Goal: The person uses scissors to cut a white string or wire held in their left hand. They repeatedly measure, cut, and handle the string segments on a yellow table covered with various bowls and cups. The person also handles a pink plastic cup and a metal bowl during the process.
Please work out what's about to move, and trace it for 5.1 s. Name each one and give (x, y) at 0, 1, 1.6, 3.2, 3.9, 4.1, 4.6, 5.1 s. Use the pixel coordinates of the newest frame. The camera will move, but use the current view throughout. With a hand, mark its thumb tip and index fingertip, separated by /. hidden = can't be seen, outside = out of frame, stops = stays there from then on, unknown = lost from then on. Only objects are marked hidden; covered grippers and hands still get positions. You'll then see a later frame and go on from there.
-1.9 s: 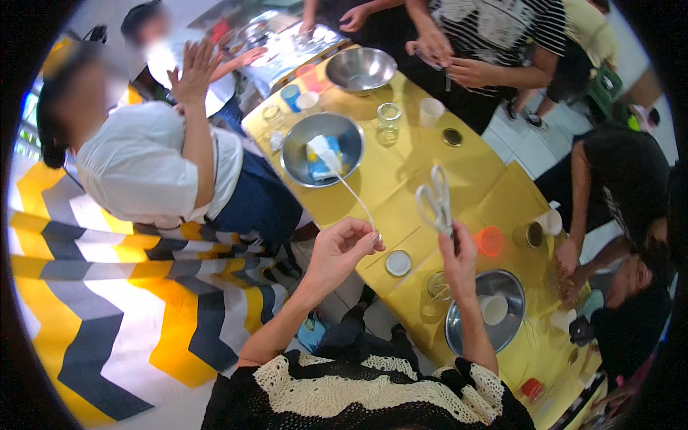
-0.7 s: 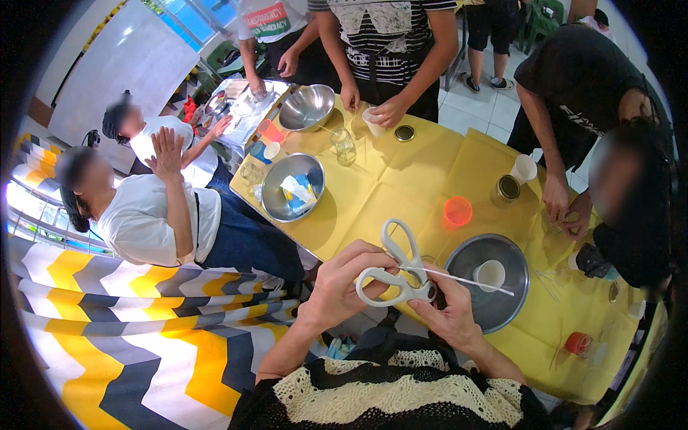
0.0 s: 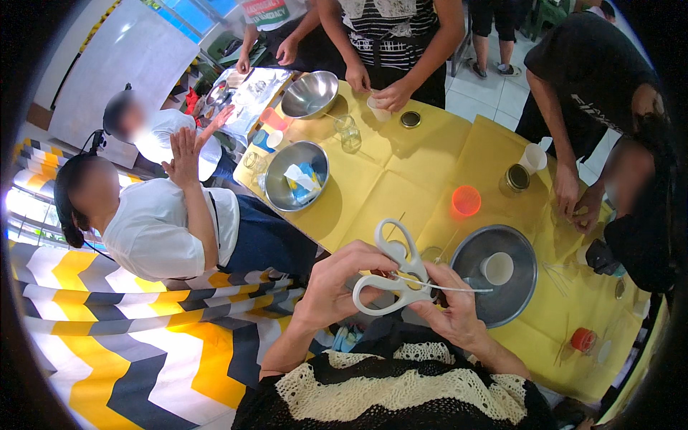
white-handled scissors: (412, 283) (404, 296) (396, 296) (404, 301) (395, 311) (397, 317) (397, 313) (389, 315)
white wick string with metal tab: (445, 288) (437, 292) (439, 289) (460, 302) (468, 308) (460, 313) (454, 302) (445, 313)
left hand: (385, 291)/(390, 264) (381, 303)/(383, 276) (381, 296)/(375, 278) (393, 316)/(386, 299) (394, 315)/(381, 297) (394, 324)/(385, 305) (392, 320)/(383, 301) (381, 316)/(376, 300)
right hand: (409, 305)/(420, 262) (405, 316)/(419, 276) (393, 319)/(410, 268) (398, 327)/(405, 277) (387, 349)/(396, 279) (388, 356)/(391, 284) (398, 342)/(391, 285) (376, 357)/(391, 269)

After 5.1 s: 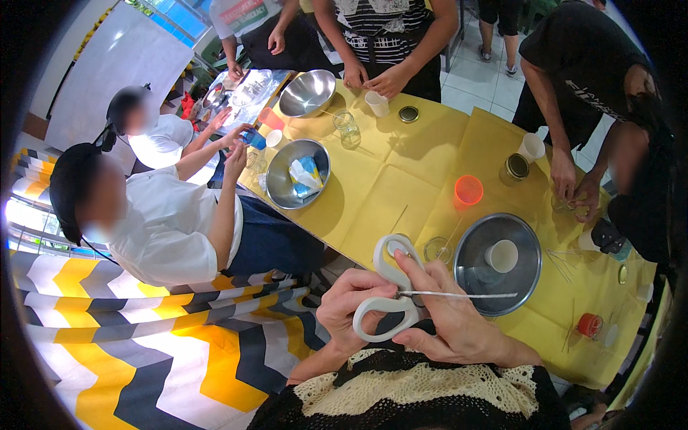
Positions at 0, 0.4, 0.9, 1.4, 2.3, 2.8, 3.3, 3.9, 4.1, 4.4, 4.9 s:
white wick string with metal tab: (459, 296) (458, 289) (452, 291) (456, 276) (459, 278) (458, 294) (462, 286) (470, 269) (475, 266) (479, 264) (478, 301)
left hand: (395, 302)/(389, 287) (393, 302)/(392, 286) (389, 303)/(385, 288) (396, 308)/(394, 284) (400, 303)/(396, 281) (395, 312)/(397, 285) (404, 313)/(399, 285) (403, 311)/(395, 283) (402, 313)/(393, 282) (403, 308)/(393, 280) (399, 308)/(397, 282)
right hand: (392, 345)/(403, 253) (390, 338)/(401, 253) (389, 339)/(398, 263) (390, 340)/(404, 261) (389, 343)/(403, 261) (384, 341)/(404, 257) (400, 328)/(403, 260) (388, 324)/(389, 270) (380, 325)/(390, 271) (371, 321)/(392, 266) (371, 319)/(386, 250)

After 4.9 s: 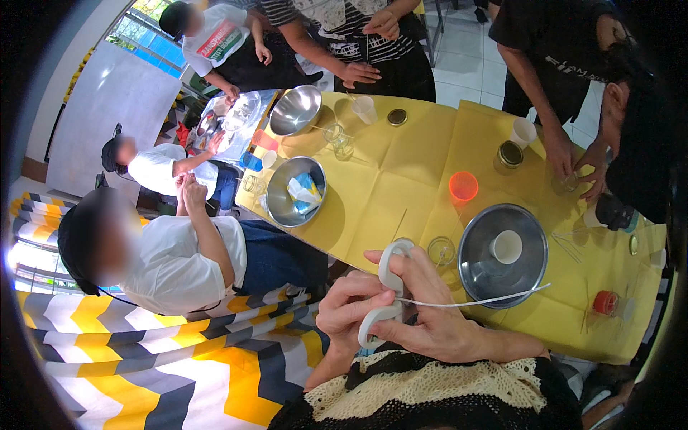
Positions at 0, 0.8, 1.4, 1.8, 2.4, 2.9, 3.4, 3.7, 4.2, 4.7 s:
white-handled scissors: (394, 300) (391, 310) (394, 311) (394, 313) (395, 315) stops
white wick string with metal tab: (474, 303) (466, 316) (476, 304) (469, 338) (459, 339) (464, 344) (458, 348) (455, 348) (451, 350) (458, 350)
left hand: (396, 317)/(389, 293) (389, 330)/(387, 303) (394, 335)/(391, 304) (389, 336)/(390, 307) (396, 330)/(391, 307) (395, 339)/(390, 312) (388, 337)/(386, 313) (386, 333)/(383, 311) (387, 348)/(389, 311) (389, 343)/(389, 313)
right hand: (369, 331)/(376, 263) (366, 344)/(374, 274) (368, 348)/(373, 265) (364, 348)/(376, 277) (366, 352)/(375, 267) (366, 358)/(374, 272) (363, 361)/(374, 286) (363, 358)/(374, 290) (365, 357)/(374, 263) (366, 356)/(373, 280)

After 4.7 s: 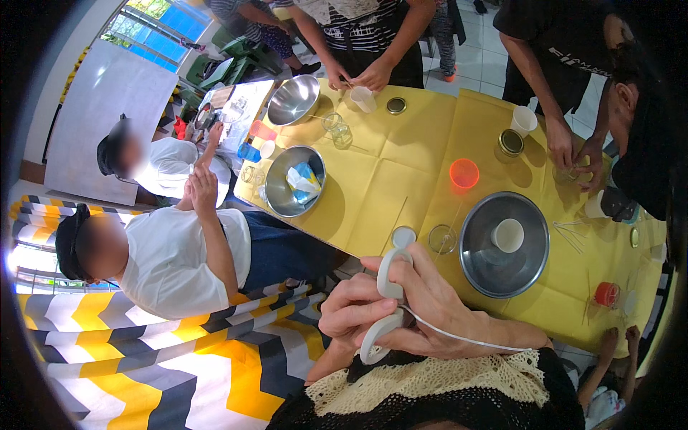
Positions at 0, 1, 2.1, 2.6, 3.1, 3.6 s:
white wick string with metal tab: (463, 339) (459, 342) (441, 346) (445, 346) (439, 349) (438, 348)
left hand: (393, 332)/(392, 300) (386, 327)/(387, 299) (396, 328)/(394, 297) (388, 313)/(391, 289) (392, 309)/(388, 285) (396, 320)/(389, 299)
right hand: (369, 346)/(375, 267) (369, 339)/(377, 271) (368, 345)/(375, 249) (370, 346)/(373, 251) (367, 343)/(377, 269) (370, 343)/(371, 258)

